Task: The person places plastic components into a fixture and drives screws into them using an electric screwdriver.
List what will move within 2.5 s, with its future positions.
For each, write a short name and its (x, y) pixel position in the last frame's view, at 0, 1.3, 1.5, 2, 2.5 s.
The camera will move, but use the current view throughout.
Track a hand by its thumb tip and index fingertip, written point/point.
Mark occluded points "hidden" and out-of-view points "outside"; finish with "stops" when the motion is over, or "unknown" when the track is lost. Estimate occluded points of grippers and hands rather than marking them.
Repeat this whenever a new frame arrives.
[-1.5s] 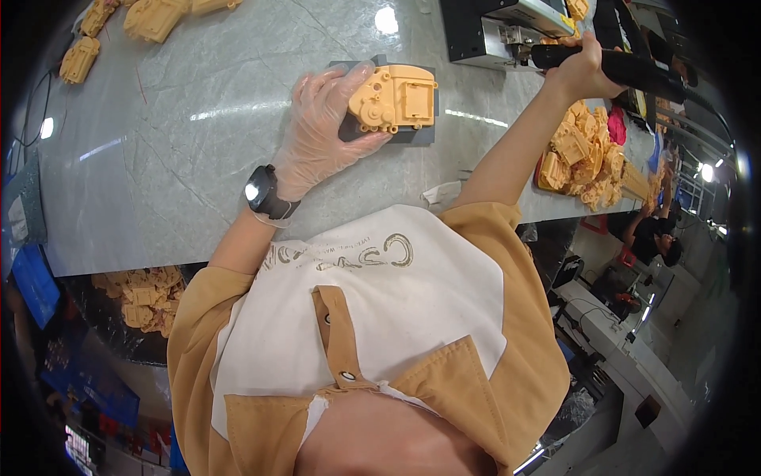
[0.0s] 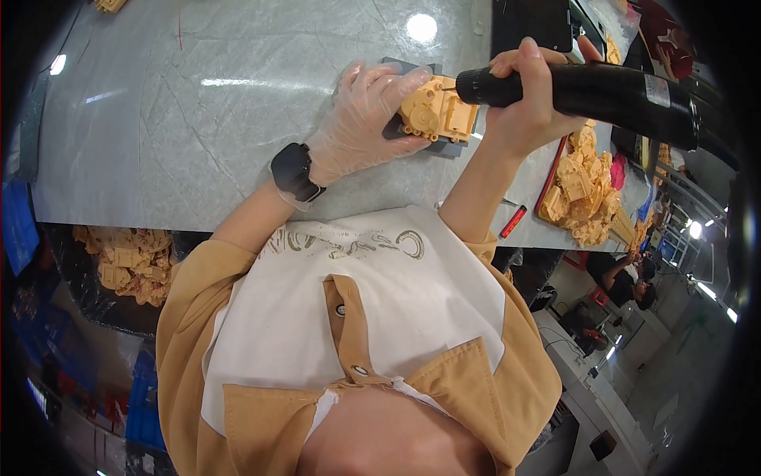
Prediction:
black electric screwdriver: (583, 93) (570, 84) (582, 102) (614, 456) hidden
left hand: (418, 141)/(426, 77) (421, 141)/(429, 77) (415, 143)/(426, 81) (404, 122)/(412, 66) (408, 116)/(408, 58)
right hand: (523, 45)/(577, 36) (490, 41)/(548, 38) (520, 75)/(578, 58) outside outside

